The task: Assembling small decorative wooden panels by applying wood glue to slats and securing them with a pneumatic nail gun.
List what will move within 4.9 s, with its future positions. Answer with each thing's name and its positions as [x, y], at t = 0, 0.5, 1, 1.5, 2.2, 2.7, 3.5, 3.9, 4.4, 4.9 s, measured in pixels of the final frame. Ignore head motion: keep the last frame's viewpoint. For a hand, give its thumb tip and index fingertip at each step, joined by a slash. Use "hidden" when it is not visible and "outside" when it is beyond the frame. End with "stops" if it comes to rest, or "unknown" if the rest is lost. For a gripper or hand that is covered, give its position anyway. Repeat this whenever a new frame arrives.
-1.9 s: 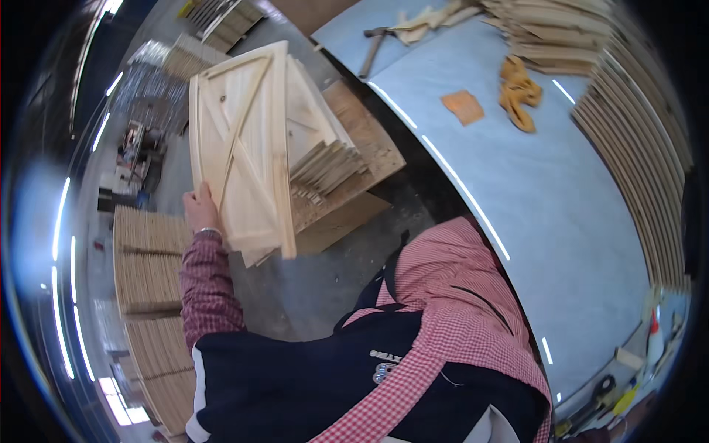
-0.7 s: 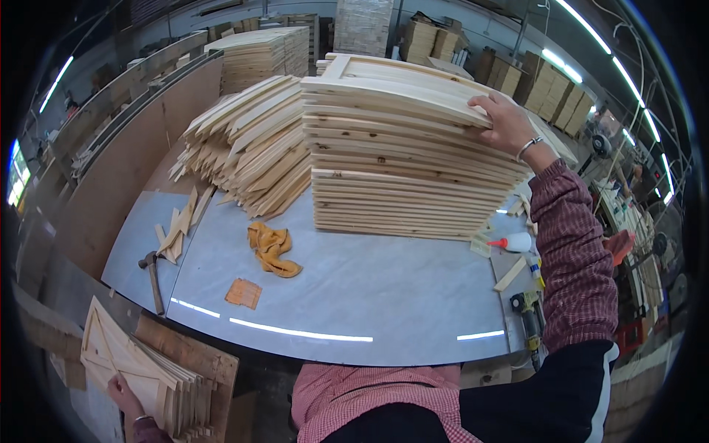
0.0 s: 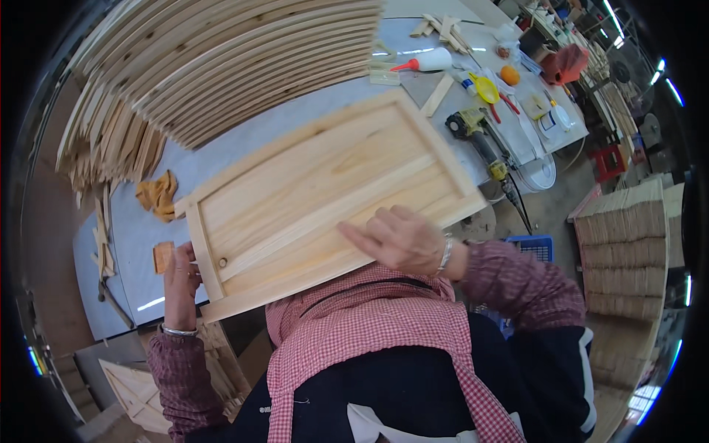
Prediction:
framed wooden panel: [327, 202] [325, 182] [324, 194] [330, 188] stops
bunch of short wooden slats: [104, 246] [104, 246] [104, 246] [104, 246] [104, 246] [105, 235] [115, 218] [133, 248] [128, 269] [128, 269]
left hand: [179, 250]/[197, 244] [233, 226]/[221, 226] [218, 216]/[211, 217] [131, 134]/[126, 131] [122, 122]/[117, 122] [105, 232]/[91, 246] [115, 226]/[107, 237] [132, 266]/[121, 270] [119, 139]/[113, 139] [109, 143]/[108, 133]
right hand: [378, 242]/[346, 225] [378, 217]/[368, 186] [484, 132]/[485, 119] [473, 123]/[474, 112] [475, 146]/[480, 140] [475, 148]/[483, 142] [465, 161]/[467, 152] [470, 161]/[469, 152] [468, 154]/[466, 148] [462, 121]/[462, 115]

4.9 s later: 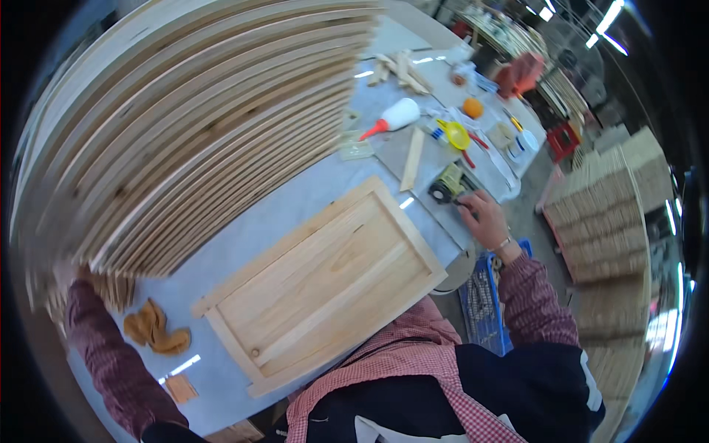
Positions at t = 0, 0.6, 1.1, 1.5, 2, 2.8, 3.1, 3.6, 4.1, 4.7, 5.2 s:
long pointed wooden slat: hidden hidden hidden [328, 276] [320, 330] [323, 325] [218, 404] [428, 245] [463, 205] [453, 212] [446, 218]
white glue bottle with red nozzle: [397, 116] [397, 116] [400, 123] [475, 119] [527, 184] [514, 197] [526, 208] [519, 230] [565, 242] [525, 255] [513, 259]
left hand: [75, 263]/[70, 249] [66, 284]/[53, 280] unknown
right hand: [464, 210]/[462, 203] [445, 133]/[441, 119] [424, 124]/[412, 104] [489, 130]/[485, 115] [551, 199]/[537, 183] [546, 226]/[524, 194] [550, 234]/[539, 199] [556, 243]/[538, 223] [580, 244]/[585, 231] [557, 265]/[544, 244] [547, 263]/[530, 248]

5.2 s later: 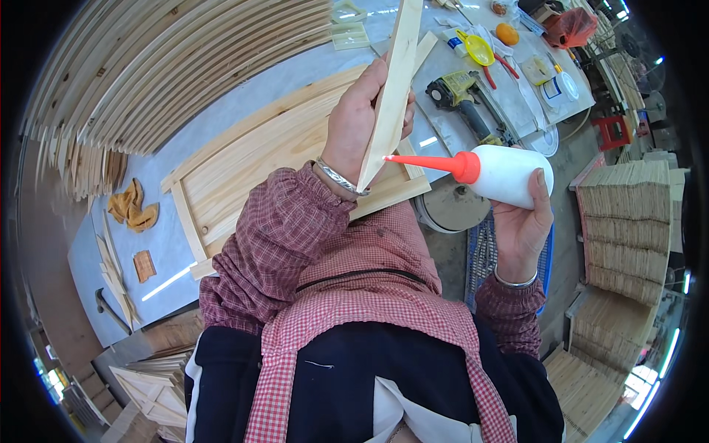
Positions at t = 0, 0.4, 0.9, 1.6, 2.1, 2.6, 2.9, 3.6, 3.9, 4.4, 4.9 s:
long pointed wooden slat: [395, 83] [395, 83] [400, 81] [392, 74] [375, 94] [306, 161] [306, 184] [273, 186] stops
white glue bottle with red nozzle: [505, 174] [504, 165] [523, 117] [538, 47] [533, 29] [478, 78] [428, 110] [429, 132] [426, 133] [425, 135] [451, 141]
left hand: [381, 63]/[408, 60] [376, 61]/[404, 59] [368, 78]/[405, 71] [334, 112]/[373, 105] [301, 157]/[342, 146] [203, 218]/[205, 189] [221, 217]/[231, 194] [226, 200]/[233, 179] [227, 193]/[235, 174] [226, 196]/[229, 177] [132, 250]/[125, 242]
right hand: [542, 171]/[522, 150] [537, 161]/[524, 141] [552, 114]/[545, 104] [564, 45]/[555, 42] [557, 24]/[548, 25] [500, 80]/[488, 69] [452, 103]/[435, 99] [452, 127]/[439, 117] [450, 128]/[432, 119] [447, 127]/[429, 120] [479, 139]/[455, 125]

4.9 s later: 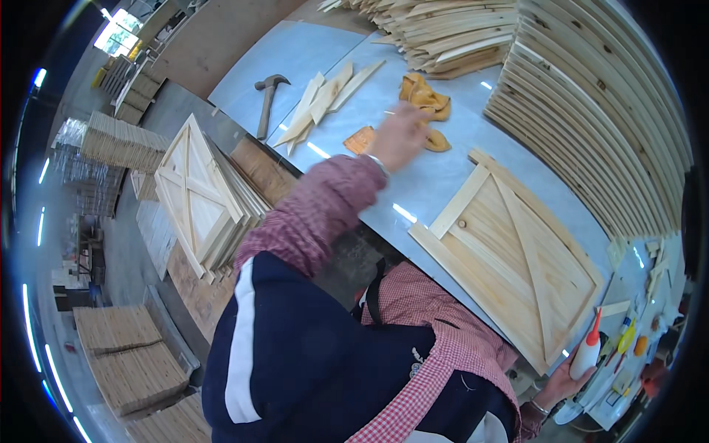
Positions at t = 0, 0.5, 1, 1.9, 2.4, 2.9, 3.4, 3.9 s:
white glue bottle with red nozzle: [586, 352] [583, 355] [583, 344] [582, 352] [584, 348] [578, 337] [571, 324] [570, 327]
short wooden slat with dark knot: hidden hidden [442, 181] [466, 223] [482, 215] [497, 228] [512, 239] [524, 230]
left hand: [427, 131]/[428, 117] [334, 95]/[322, 92] [442, 183]/[444, 184] [475, 201]/[483, 201] [507, 199]/[511, 216] [519, 210]/[529, 231] [537, 224]/[543, 244] [532, 241]/[530, 228]
right hand: [595, 367]/[593, 348] [593, 367]/[590, 348] [595, 357]/[593, 336] [593, 365]/[590, 345] [596, 361]/[596, 344] [591, 348]/[598, 332] [586, 334]/[589, 315] [584, 338]/[588, 321]

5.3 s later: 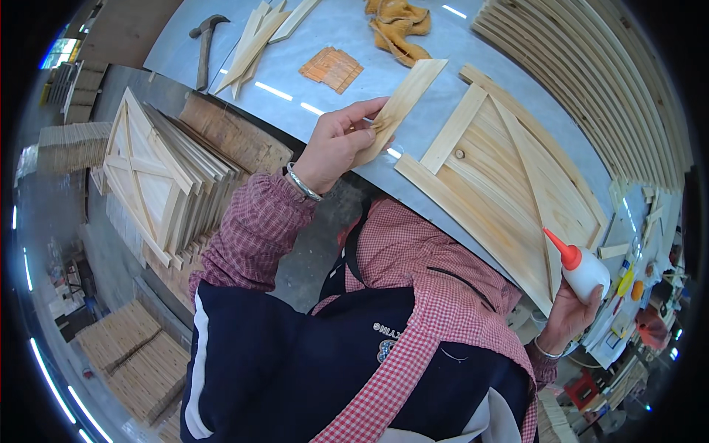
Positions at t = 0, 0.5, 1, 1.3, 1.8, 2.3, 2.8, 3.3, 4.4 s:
white glue bottle with red nozzle: [584, 272] [581, 273] [586, 274] [586, 276] [584, 271] [620, 295] [587, 272] [582, 274] [622, 240]
short wooden slat with dark knot: [397, 111] [395, 117] [369, 112] [394, 109] [390, 101] stops
short wooden slat: hidden hidden hidden hidden hidden [360, 80] [540, 171] [555, 182] [564, 216]
left hand: [374, 133]/[388, 103] [373, 132]/[392, 103] [361, 89]/[398, 102] [397, 121]/[390, 99] [257, 42]/[244, 36] [342, 54]/[378, 62] [543, 133]/[554, 170] [561, 147]/[568, 173] [572, 202]/[577, 196]
right hand: [602, 286]/[598, 263] [599, 287]/[596, 264] [604, 285]/[599, 262] [603, 291]/[598, 269] [603, 287]/[597, 265] [626, 304]/[627, 277] [604, 287]/[606, 261] [599, 287]/[602, 263] [632, 253]/[629, 237]

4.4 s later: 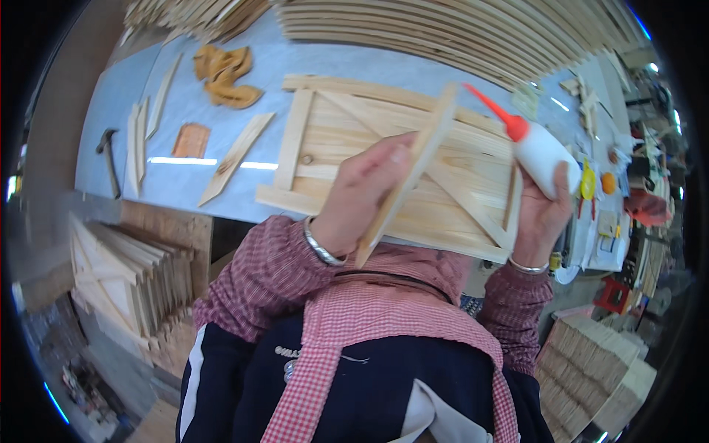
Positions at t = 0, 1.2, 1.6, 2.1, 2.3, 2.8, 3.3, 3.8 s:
white glue bottle with red nozzle: [543, 156] [546, 224] [581, 248] [588, 266] [586, 265] [583, 246] [573, 239] [577, 225]
short wooden slat: [408, 175] [385, 168] [419, 158] hidden hidden hidden hidden hidden
short wooden slat: [561, 164] [561, 164] [561, 164] [561, 164] [571, 151] [570, 147] [552, 142] [546, 142]
left hand: [404, 156]/[421, 143] [383, 179]/[393, 160] [408, 164]/[424, 139] [571, 157]/[572, 147] [566, 158]/[565, 145] [573, 135]/[578, 148] [552, 121]/[562, 148] [544, 117]/[553, 146]
right hand: [562, 165]/[554, 147] [564, 230]/[554, 211] [596, 258]/[587, 241] [601, 277]/[594, 265] [598, 276]/[591, 264] [598, 258]/[592, 243] [591, 249]/[584, 230] [594, 234]/[590, 218]

